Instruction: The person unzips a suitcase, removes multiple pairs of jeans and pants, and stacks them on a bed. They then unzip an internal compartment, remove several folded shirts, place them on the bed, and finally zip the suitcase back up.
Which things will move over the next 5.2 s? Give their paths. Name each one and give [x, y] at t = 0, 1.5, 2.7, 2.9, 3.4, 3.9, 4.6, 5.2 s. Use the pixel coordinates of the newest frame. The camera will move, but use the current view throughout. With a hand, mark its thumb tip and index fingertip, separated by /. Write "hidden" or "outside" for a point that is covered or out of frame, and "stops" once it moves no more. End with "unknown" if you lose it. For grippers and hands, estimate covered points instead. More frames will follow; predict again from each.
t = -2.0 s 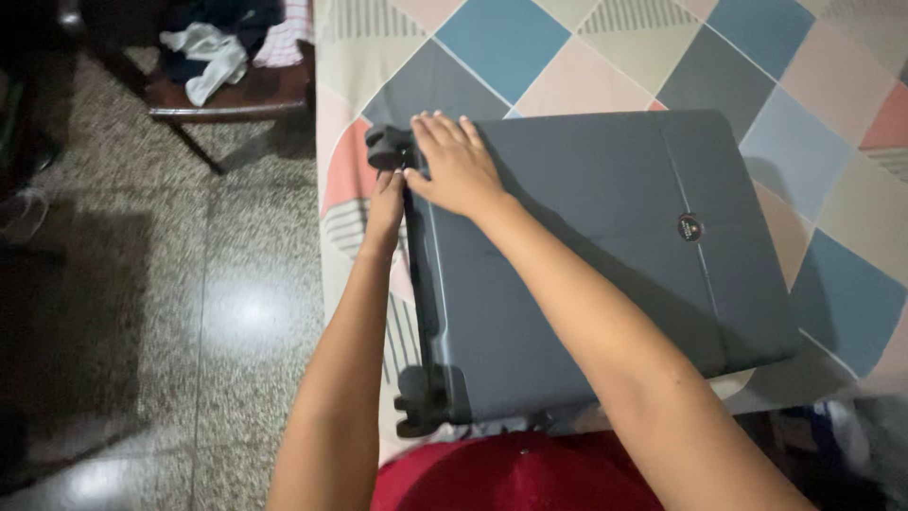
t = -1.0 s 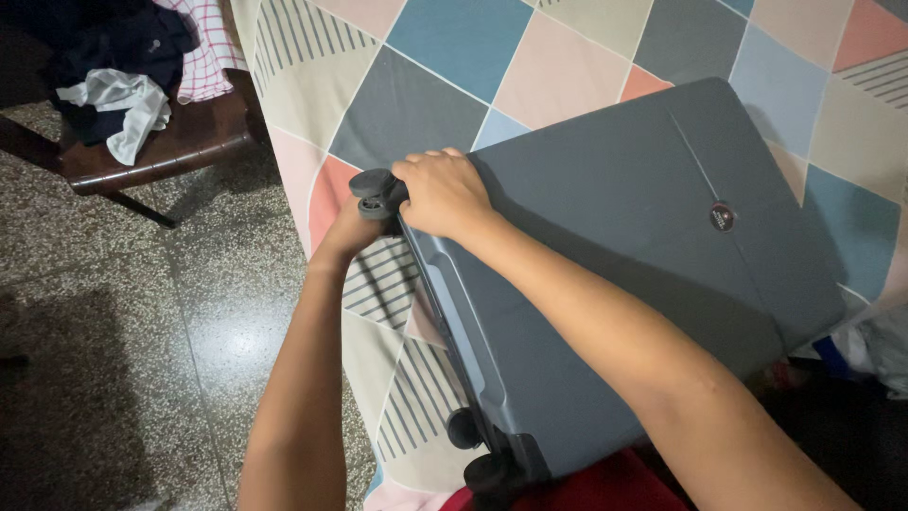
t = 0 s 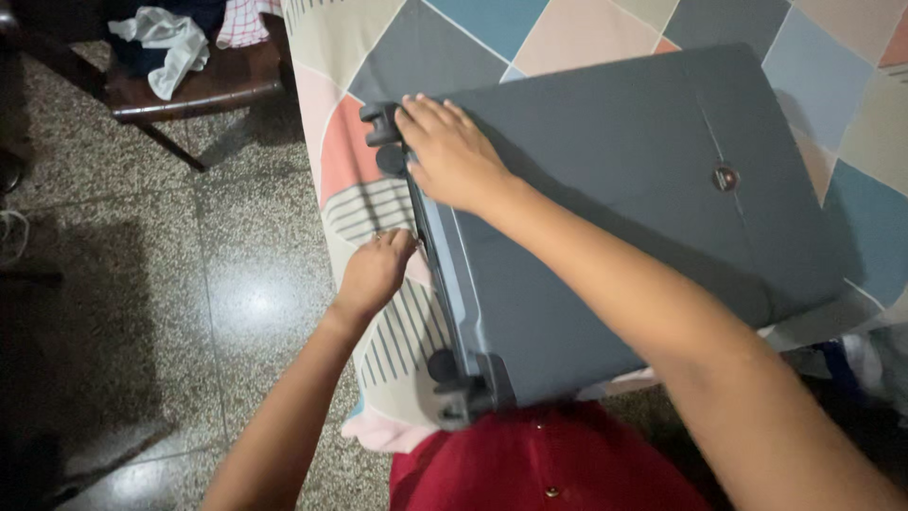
gray hard-shell suitcase: [617, 227] [573, 196] [564, 221] [591, 222] [580, 229] [596, 238] [593, 230] [567, 222]
left hand: [411, 250]/[403, 245] [494, 385]/[490, 380] [703, 372]/[696, 365] [715, 347]/[731, 326] [726, 302]/[733, 250] [711, 233]/[706, 180] [704, 141]/[681, 89] [697, 132]/[673, 79]
right hand: [412, 165]/[400, 113] [600, 377]/[584, 377] [651, 341]/[643, 334] [716, 343]/[703, 333] [765, 288]/[757, 275] [765, 209]/[751, 211] [724, 96]/[715, 104] [623, 78]/[616, 79]

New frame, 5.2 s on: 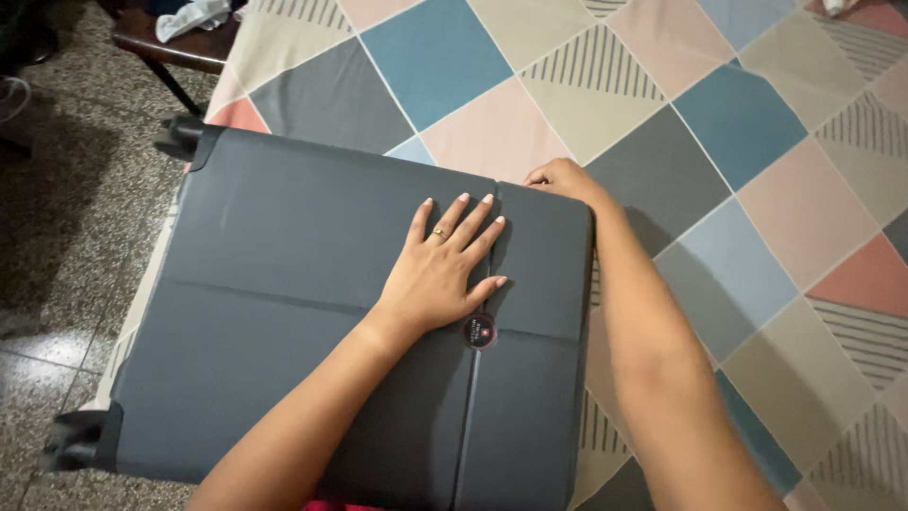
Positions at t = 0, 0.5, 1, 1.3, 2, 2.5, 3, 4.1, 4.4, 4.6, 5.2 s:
gray hard-shell suitcase: [362, 315] [360, 312] [373, 314] [373, 314] [387, 321] [407, 297] [413, 286] [404, 232] [414, 231] [419, 225] [411, 229]
left hand: [501, 281]/[498, 216] [495, 276]/[492, 213] [488, 254]/[474, 198] [422, 297]/[414, 240] [191, 306]/[181, 266] [194, 301]/[219, 315] [124, 354]/[182, 314] [9, 79]/[12, 17] [118, 36]/[162, 63] [176, 35]/[189, 46] [245, 59]/[238, 53]
right hand: [526, 191]/[525, 189] [512, 169]/[513, 171] [543, 166]/[538, 165] [527, 317]/[536, 274] [599, 393]/[587, 368] [614, 380]/[586, 376] [616, 375]/[592, 373] [687, 189]/[719, 172] [640, 174]/[689, 147] [636, 151]/[659, 135] [596, 120]/[605, 98]

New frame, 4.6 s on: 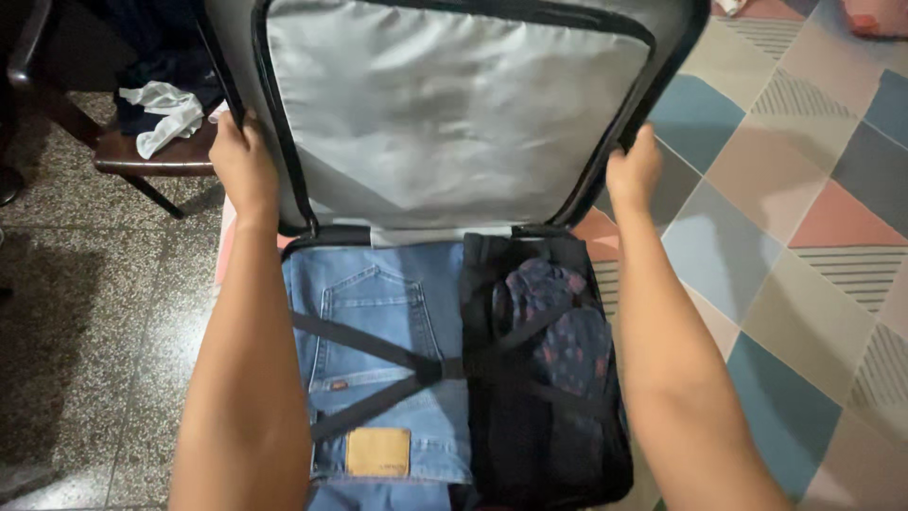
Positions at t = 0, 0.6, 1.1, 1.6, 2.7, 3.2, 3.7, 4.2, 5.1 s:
gray hard-shell suitcase: [443, 248] [424, 225] [424, 250] stops
navy floral shirt: [556, 362] [556, 362] [556, 362] [556, 362] [556, 362] [556, 362] [548, 326] [552, 310] [605, 410]
left hand: [246, 112]/[250, 121] [273, 131]/[264, 127] [293, 182]/[267, 145] [431, 326]/[436, 301] [424, 339]/[423, 316] [287, 352]/[294, 331] [327, 368]/[320, 327] [483, 377]/[487, 354] [586, 390]/[612, 392]
right hand: [618, 145]/[633, 129] [574, 131]/[577, 112] [558, 176]/[558, 151] [446, 336]/[447, 314] [440, 334]/[430, 317] [491, 365]/[497, 339] [476, 396]/[498, 338] [530, 375]/[526, 336] [656, 424]/[617, 395]

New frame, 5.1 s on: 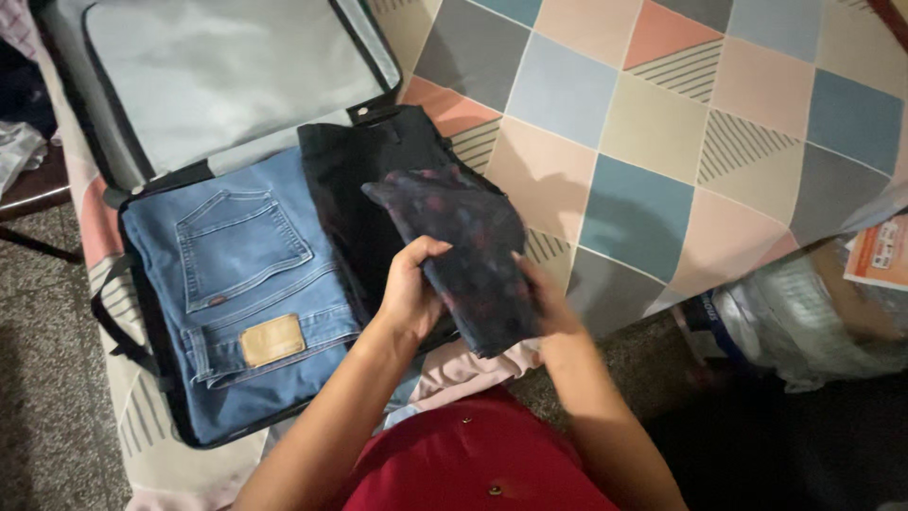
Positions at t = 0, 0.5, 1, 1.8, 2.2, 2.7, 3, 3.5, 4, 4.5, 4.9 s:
navy floral shirt: [461, 258] [610, 156] [572, 159] [572, 159] [572, 159] [572, 159] [572, 159] [572, 159] hidden hidden hidden
black folded pants: [372, 220] [372, 220] [372, 220] [372, 220] [431, 236] [451, 234] [453, 235] [450, 244] [552, 189] [566, 161] [566, 161]
left hand: [438, 248]/[465, 243] [574, 148]/[580, 113] [507, 225]/[500, 194] [387, 336]/[376, 291] [426, 368]/[404, 305] [412, 300]/[383, 277] [415, 303]/[383, 288] [430, 291]/[420, 277] [534, 223]/[522, 196] [531, 260]/[533, 232] [540, 264]/[543, 257]
right hand: [517, 257]/[487, 250] [663, 167]/[656, 136] [563, 229]/[559, 224] [491, 268]/[498, 250] [544, 232]/[528, 218] [574, 242]/[564, 221] [534, 219]/[541, 213] [492, 208]/[495, 210] [610, 163]/[612, 129] [595, 200]/[603, 172] [553, 242]/[544, 230]

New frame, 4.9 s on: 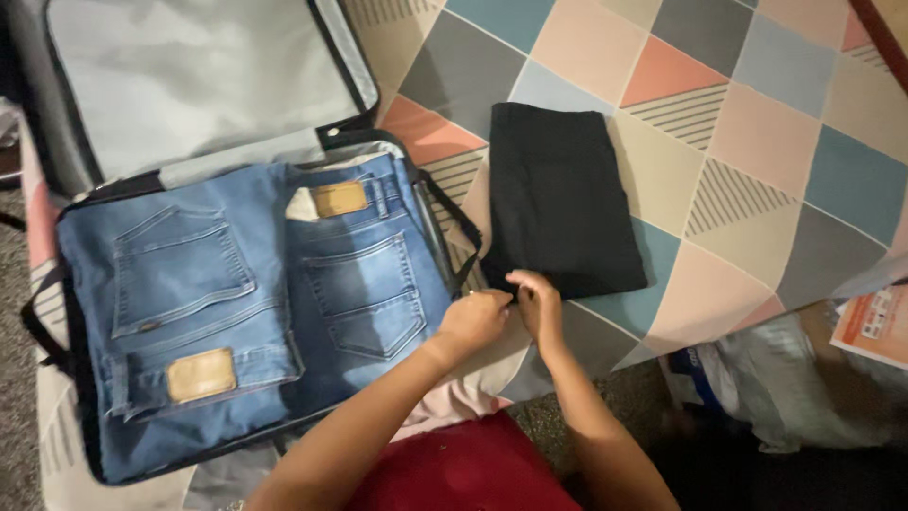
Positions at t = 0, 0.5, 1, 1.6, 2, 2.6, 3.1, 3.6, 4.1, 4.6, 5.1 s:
light blue folded jeans: [184, 315] [184, 315] [184, 313] [212, 312] [286, 316] [355, 289] [580, 201] [556, 207] stops
blue jeans with white tag: [362, 277] [362, 277] [362, 277] [362, 277] [362, 277] [362, 277] [362, 277] [362, 277] [362, 277] [343, 287] [335, 275]
left hand: [501, 313]/[506, 305] [199, 357]/[197, 334] [150, 402]/[133, 378] [108, 394]/[133, 369] [252, 368]/[258, 350] [350, 344]/[323, 306] [539, 270]/[515, 210] [495, 317]/[495, 316] [293, 341]/[278, 310] [309, 375]/[269, 346] [292, 311]/[326, 321]
right hand: [520, 287]/[511, 274] [313, 351]/[318, 362] [266, 333]/[273, 346] [283, 315]/[286, 305] [405, 316]/[399, 309] [478, 304]/[478, 275] [655, 256]/[671, 223] [517, 304]/[537, 273] [397, 344]/[386, 326] [325, 406]/[319, 369] [354, 360]/[326, 316]

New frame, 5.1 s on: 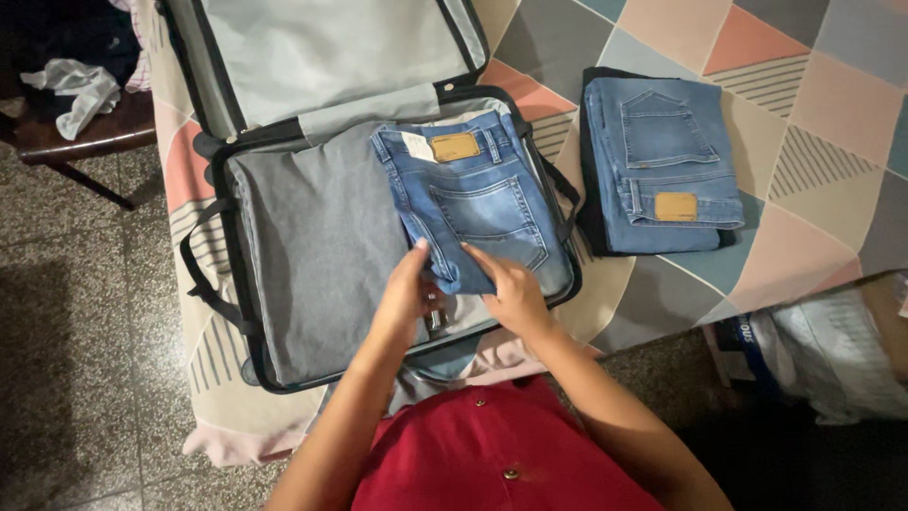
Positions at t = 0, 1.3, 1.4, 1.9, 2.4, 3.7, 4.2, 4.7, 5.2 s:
blue jeans with white tag: [471, 206] [590, 215] [637, 199] [738, 124] [678, 147] stops
gray folded pants: [319, 255] [319, 255] [319, 255] [319, 255] [319, 255] [319, 255] [347, 239] [362, 233] [419, 249]
left hand: [423, 241]/[440, 258] [521, 243]/[537, 194] [550, 237]/[566, 189] [642, 156]/[658, 115] [586, 223]/[559, 218] [356, 263]/[345, 243] [324, 305]/[297, 280] [294, 296]/[296, 288] [395, 298]/[385, 288]
right hand: [483, 287]/[466, 242] [660, 219]/[652, 201] [714, 214]/[712, 181] [828, 139]/[838, 105] [689, 255]/[720, 263] [444, 274]/[443, 255] [401, 278]/[408, 258] [417, 240]/[413, 217] [493, 270]/[493, 248]

